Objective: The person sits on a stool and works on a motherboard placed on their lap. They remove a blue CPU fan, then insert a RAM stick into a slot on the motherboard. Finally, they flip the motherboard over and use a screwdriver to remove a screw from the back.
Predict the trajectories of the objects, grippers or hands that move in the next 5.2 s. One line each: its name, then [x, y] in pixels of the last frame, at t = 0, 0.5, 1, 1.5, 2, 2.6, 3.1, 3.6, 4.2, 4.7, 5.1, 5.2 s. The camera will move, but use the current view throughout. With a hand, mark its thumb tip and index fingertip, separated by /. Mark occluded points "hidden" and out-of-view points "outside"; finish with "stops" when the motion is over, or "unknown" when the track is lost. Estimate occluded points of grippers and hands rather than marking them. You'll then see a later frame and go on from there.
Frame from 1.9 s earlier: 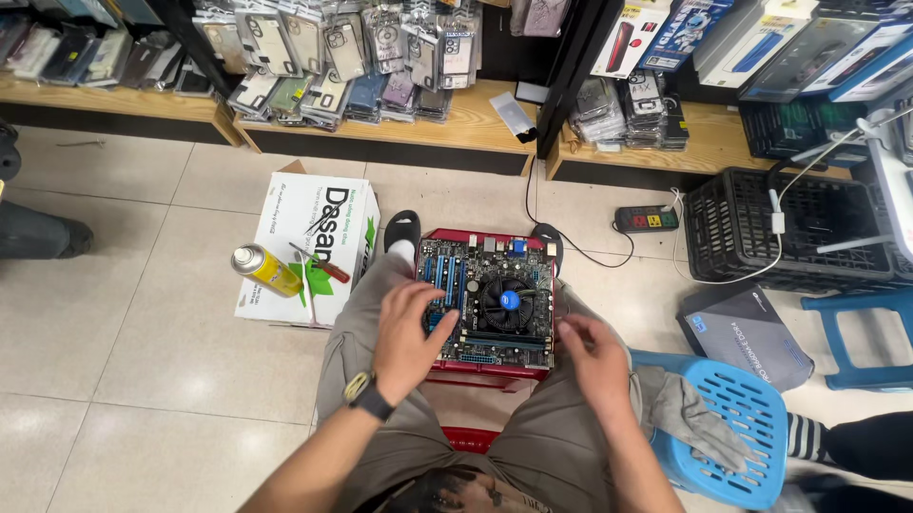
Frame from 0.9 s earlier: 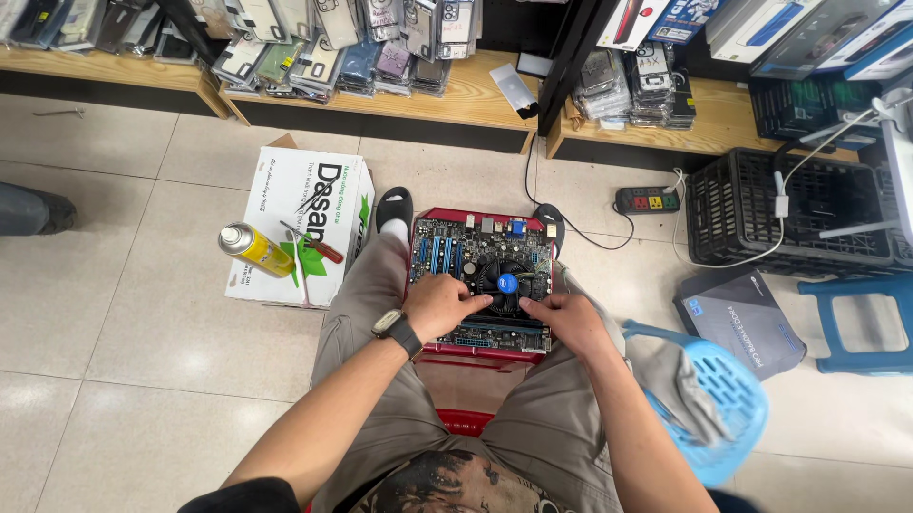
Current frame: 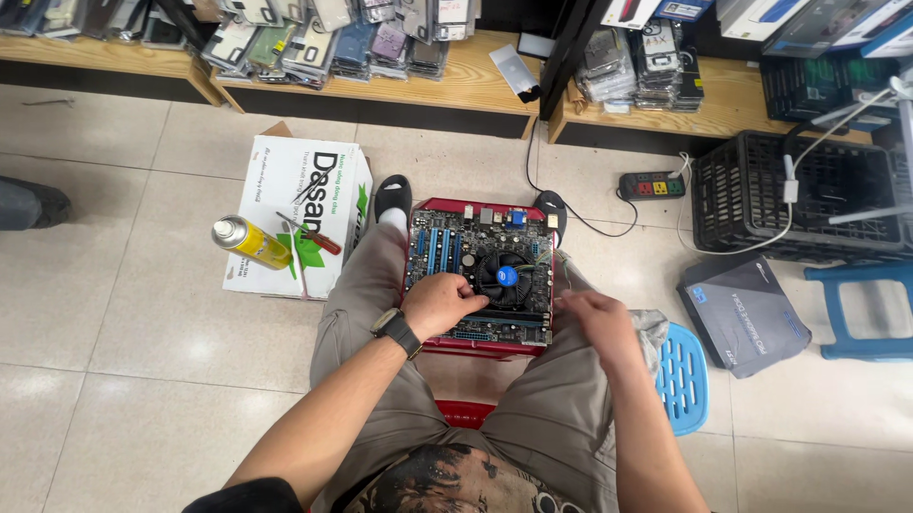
left hand: [488, 303]/[469, 309] [491, 293]/[471, 308] [491, 294]/[474, 309] [488, 292]/[474, 306] [487, 291]/[474, 305] [472, 290]/[463, 287] [540, 299]/[511, 249] [535, 298]/[509, 251] [536, 298]/[509, 253] [512, 317]/[468, 258] [504, 325]/[462, 272] [503, 324]/[462, 273]
right hand: [563, 293]/[558, 300] [529, 299]/[529, 308] [530, 298]/[531, 311] [526, 297]/[531, 313] [531, 299]/[531, 313] [559, 268]/[558, 275] [517, 253]/[531, 250] [518, 258]/[535, 258] [518, 259]/[534, 258] [508, 233]/[512, 225] [476, 263]/[477, 245] [476, 265]/[477, 247]

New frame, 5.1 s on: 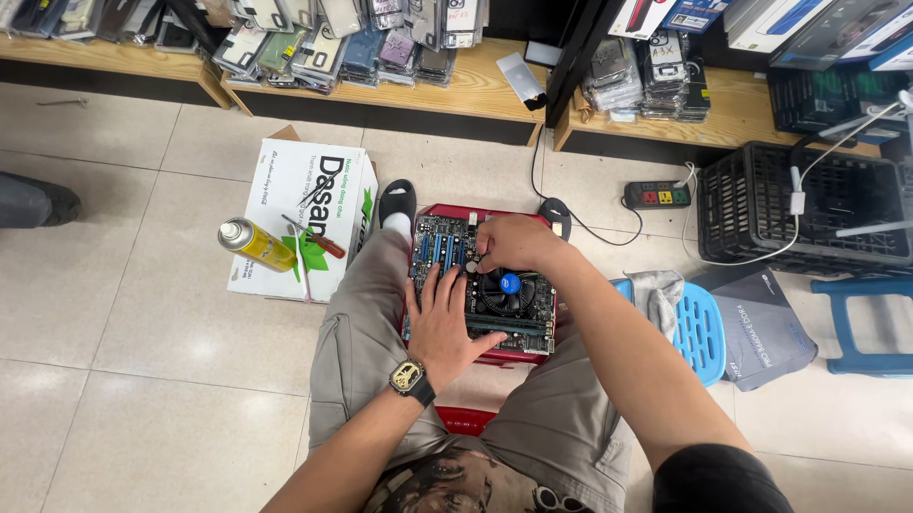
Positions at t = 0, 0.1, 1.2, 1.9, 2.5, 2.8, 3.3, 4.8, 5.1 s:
left hand: [506, 334]/[465, 280] [506, 333]/[465, 281] [504, 328]/[469, 284] [504, 328]/[467, 276] [504, 328]/[470, 294] [503, 330]/[470, 295] [507, 330]/[468, 294] [486, 290]/[475, 314] [485, 292]/[475, 313]
right hand: [480, 272]/[481, 253] [479, 274]/[481, 255] [480, 277]/[482, 259] [470, 304]/[468, 293] [480, 324]/[484, 306] [480, 323]/[485, 305] [463, 306]/[477, 290] [514, 306]/[533, 315] [515, 306]/[535, 317]

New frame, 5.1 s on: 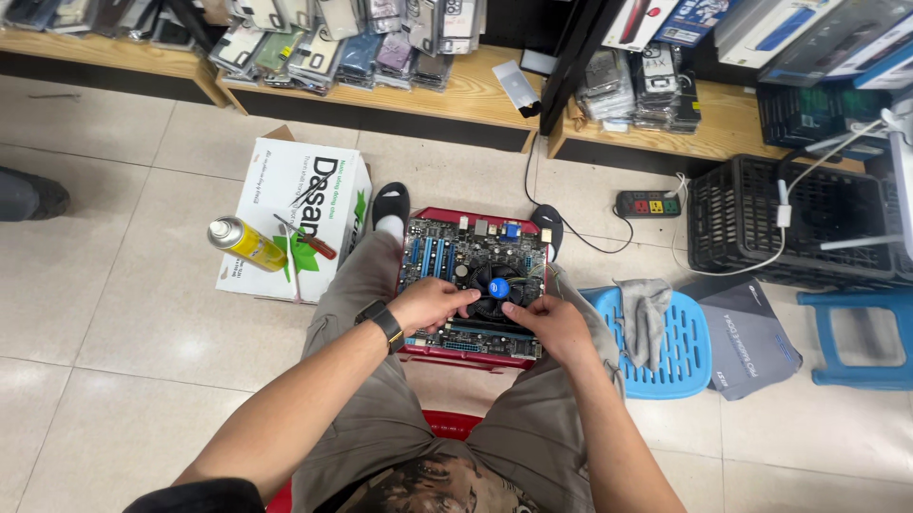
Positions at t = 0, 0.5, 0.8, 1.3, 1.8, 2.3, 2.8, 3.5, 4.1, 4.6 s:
left hand: [474, 295]/[464, 317] [476, 295]/[466, 317] [481, 296]/[465, 317] [482, 295]/[466, 312] [479, 315]/[458, 318] [477, 291]/[461, 317] [479, 293]/[466, 315] [486, 281]/[474, 271] [475, 266]/[476, 262] [481, 264]/[481, 262]
right hand: [504, 311]/[524, 322] [506, 307]/[522, 324] [507, 309]/[523, 325] [505, 307]/[523, 325] [513, 313]/[524, 324] [514, 313]/[524, 322] [511, 312]/[523, 328] [527, 308]/[531, 313] [522, 316]/[526, 320] [522, 315]/[527, 320]

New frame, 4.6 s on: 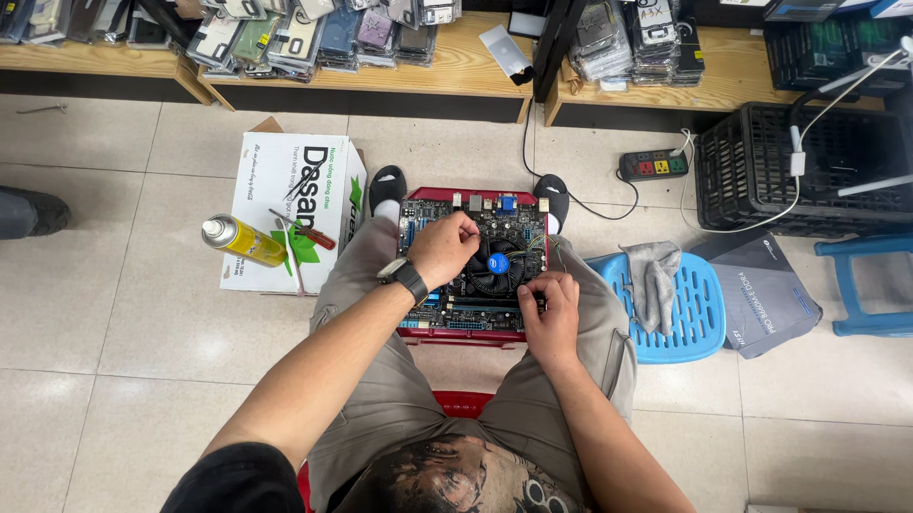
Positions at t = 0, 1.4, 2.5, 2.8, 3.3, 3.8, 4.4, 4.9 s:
left hand: [476, 240]/[476, 238] [495, 245]/[477, 235] [452, 276]/[452, 244] [483, 320]/[458, 254] stops
right hand: [522, 288]/[528, 293] [500, 246]/[513, 241] [486, 285]/[467, 278] [472, 282]/[473, 283] [464, 290]/[470, 289] [463, 291]/[472, 289] [473, 320]/[463, 293] [471, 319]/[469, 292]

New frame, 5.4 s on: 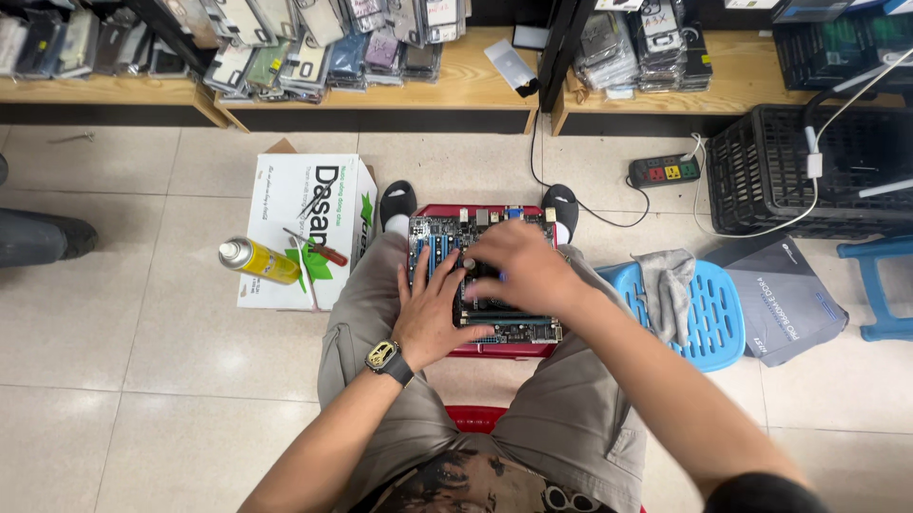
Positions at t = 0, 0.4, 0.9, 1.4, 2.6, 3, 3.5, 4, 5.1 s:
left hand: [498, 331]/[465, 275] [494, 311]/[477, 296] [492, 307]/[476, 298] [497, 296]/[475, 294] [490, 295]/[471, 281] [487, 296]/[469, 279] [500, 304]/[480, 308] [475, 298]/[465, 294] [444, 309]/[390, 295]
right hand: [466, 297]/[466, 256] [539, 298]/[550, 285] [526, 298]/[543, 282] [514, 310]/[541, 283] [497, 313]/[545, 272] [499, 311]/[545, 270] [509, 310]/[542, 286] [502, 353]/[517, 328] [541, 340]/[541, 338]

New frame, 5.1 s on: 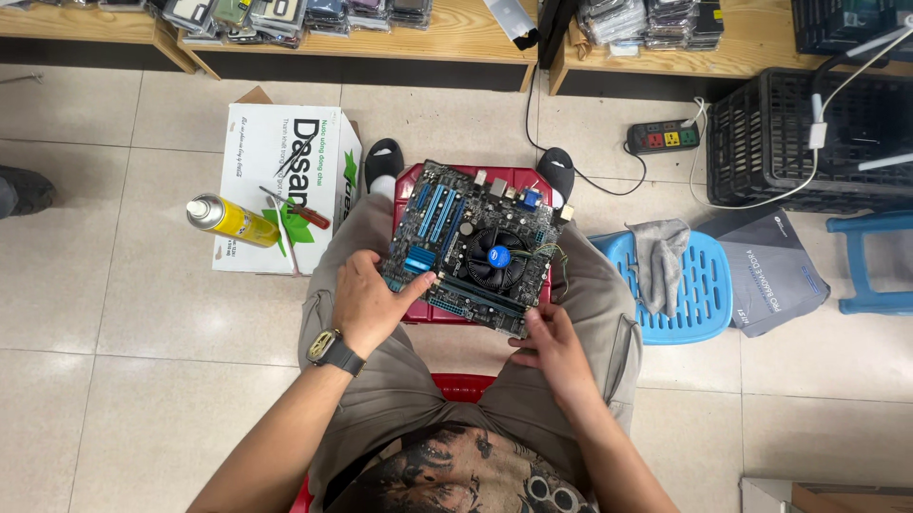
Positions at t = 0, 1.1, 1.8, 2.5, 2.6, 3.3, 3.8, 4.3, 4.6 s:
left hand: [433, 278]/[375, 262] [465, 265]/[392, 225] [469, 336]/[419, 238] [455, 325]/[415, 236] [457, 321]/[415, 235] [461, 323]/[420, 226] [462, 308]/[419, 227] stops
right hand: [533, 311]/[533, 309] [548, 263]/[563, 243] [455, 318]/[480, 233] [457, 304]/[446, 220] [458, 305]/[450, 218] [429, 243]/[440, 228] [428, 239]/[440, 232] [429, 238]/[448, 227] [430, 236]/[447, 234]

